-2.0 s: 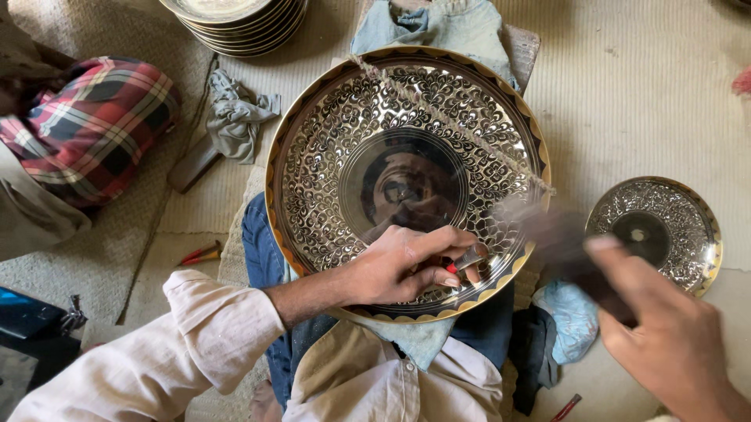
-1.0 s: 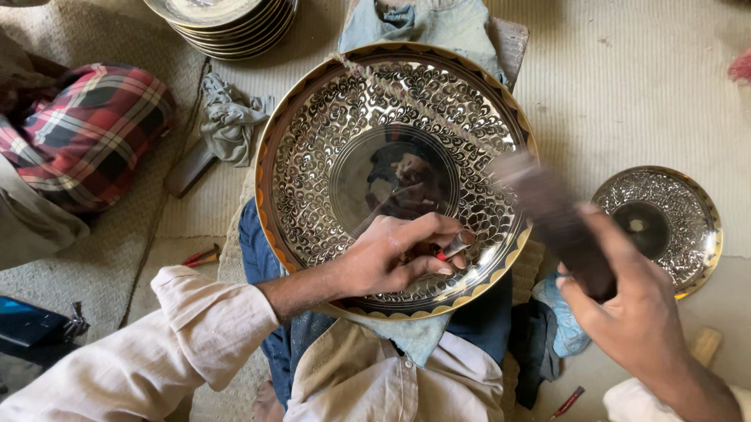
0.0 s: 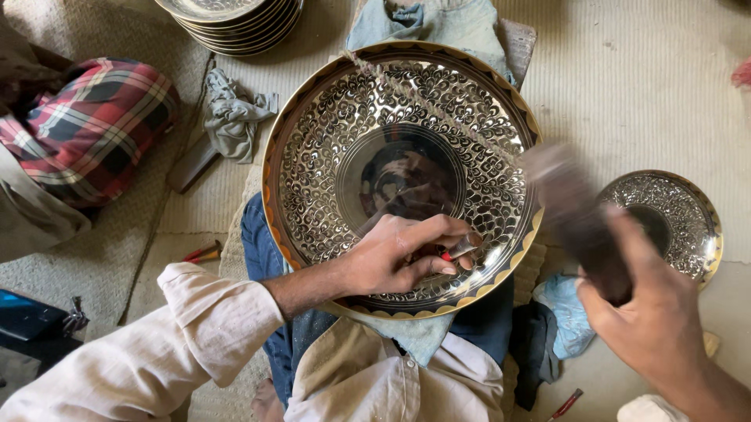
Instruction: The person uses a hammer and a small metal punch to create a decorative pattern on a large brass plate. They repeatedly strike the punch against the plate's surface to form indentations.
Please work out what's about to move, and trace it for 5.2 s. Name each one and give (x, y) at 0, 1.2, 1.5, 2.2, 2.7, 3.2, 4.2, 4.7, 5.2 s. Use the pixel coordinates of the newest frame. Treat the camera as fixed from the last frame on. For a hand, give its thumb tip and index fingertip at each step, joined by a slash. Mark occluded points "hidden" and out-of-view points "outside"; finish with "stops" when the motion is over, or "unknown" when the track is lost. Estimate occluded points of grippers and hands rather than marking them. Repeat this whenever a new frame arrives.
dark wooden mallet: (581, 225) (548, 230) (700, 259) (532, 243) (606, 215) (552, 243) (569, 260) (562, 294) (598, 298)
small metal punch with red band: (461, 247) (452, 233) (463, 243) (460, 248) (463, 245) (461, 245) (459, 219) (473, 258) (475, 261)
left hand: (451, 271)/(470, 232) (446, 255)/(460, 218) (449, 266)/(470, 227) (452, 267)/(476, 233) (449, 266)/(470, 228) (450, 265)/(475, 232) (446, 239)/(469, 205) (457, 270)/(491, 248) (443, 262)/(493, 256)
right hand: (579, 289)/(593, 213) (590, 275)/(576, 215) (599, 261)/(627, 245) (567, 276)/(572, 213) (577, 280)/(589, 210) (594, 287)/(584, 217) (524, 290)/(575, 251) (521, 324)/(580, 300) (543, 335)/(600, 296)

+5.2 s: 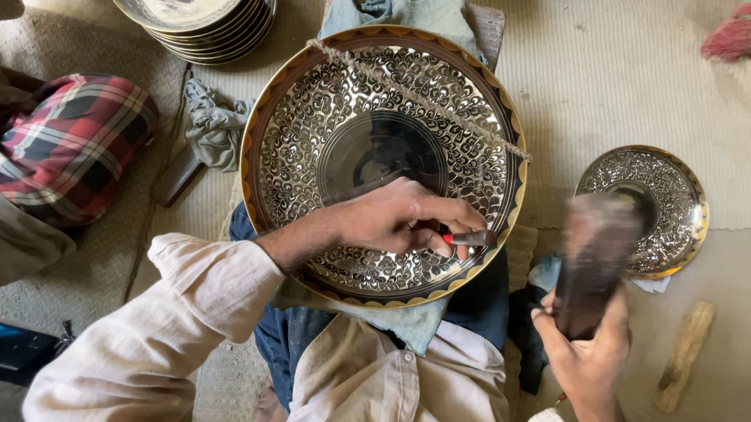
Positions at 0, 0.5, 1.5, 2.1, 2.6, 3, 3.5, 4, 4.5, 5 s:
dark wooden mallet: (593, 267) (549, 255) (589, 252) (644, 245) (586, 237) (600, 221) (558, 228) (631, 209) (589, 223) (548, 225)
small metal punch with red band: (469, 238) (469, 238) (472, 238) (473, 224) (472, 225) (472, 223) (470, 224) (471, 225) (473, 225) (470, 216)
left hand: (439, 243)/(486, 231) (435, 246)/(486, 228) (436, 244)/(490, 226) (456, 244)/(486, 210) (449, 236)/(481, 211) (452, 242)/(481, 209) (452, 245)/(485, 210) (453, 243)/(485, 211) (453, 243)/(485, 207) (457, 235)/(482, 206)
right hand: (543, 310)/(595, 265) (561, 302)/(587, 248) (587, 301)/(620, 244) (579, 292)/(644, 238) (585, 266)/(640, 227) (552, 278)/(602, 214) (568, 273)/(596, 214) (567, 274)/(604, 211) (587, 274)/(613, 212) (580, 271)/(610, 215)

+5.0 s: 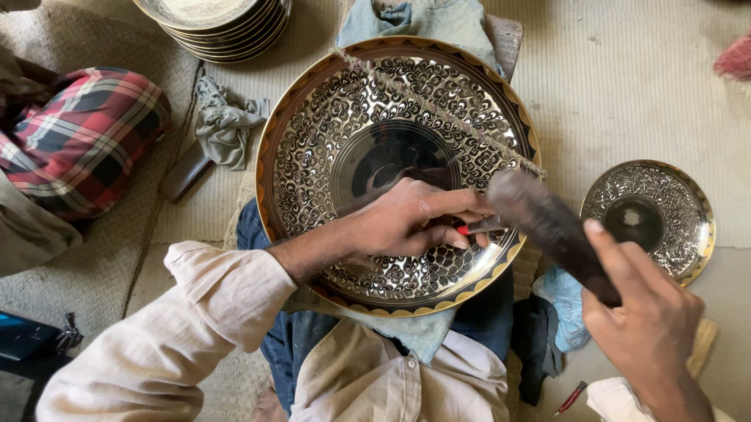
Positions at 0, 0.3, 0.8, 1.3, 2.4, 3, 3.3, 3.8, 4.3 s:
dark wooden mallet: (557, 237) (583, 237) (572, 282) (615, 231) (523, 211) (564, 191) (557, 200) (529, 223) (532, 208)
small metal punch with red band: (482, 225) (483, 228) (442, 205) (445, 222) (450, 221) (450, 221) (450, 220) (446, 225) (446, 216)
left hand: (468, 243)/(495, 216) (466, 248)/(499, 214) (438, 229)/(450, 192) (435, 242)/(447, 204) (434, 239)/(453, 202) (430, 238)/(452, 204) (436, 242)/(451, 204) (436, 240)/(455, 207) (433, 233)/(451, 198)
right hand: (589, 284)/(622, 230) (578, 285)/(620, 229) (501, 290)/(545, 270) (570, 276)/(625, 239) (564, 259)/(591, 184) (564, 256)/(584, 184) (574, 254)/(579, 186) (582, 265)/(576, 194) (583, 256)/(574, 186)

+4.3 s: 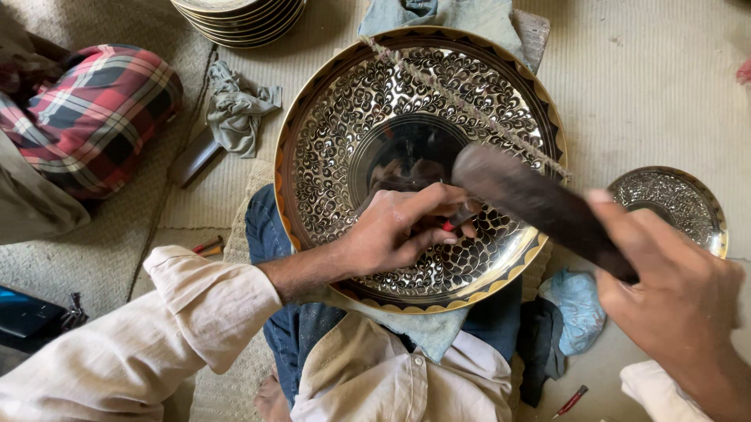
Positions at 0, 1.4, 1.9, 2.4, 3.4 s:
dark wooden mallet: (549, 211) (574, 266) (487, 243) (545, 190) (491, 222)
small metal punch with red band: (461, 216) (398, 235) (386, 239) (394, 243) (396, 245)
left hand: (446, 232)/(469, 197) (403, 256)/(394, 223) (396, 258)/(378, 224) (400, 263)/(391, 232) (401, 263)/(396, 234)
right hand: (598, 263)/(596, 191) (529, 317)/(573, 282) (542, 291)/(530, 226) (538, 278)/(565, 193) (561, 277)/(511, 205)

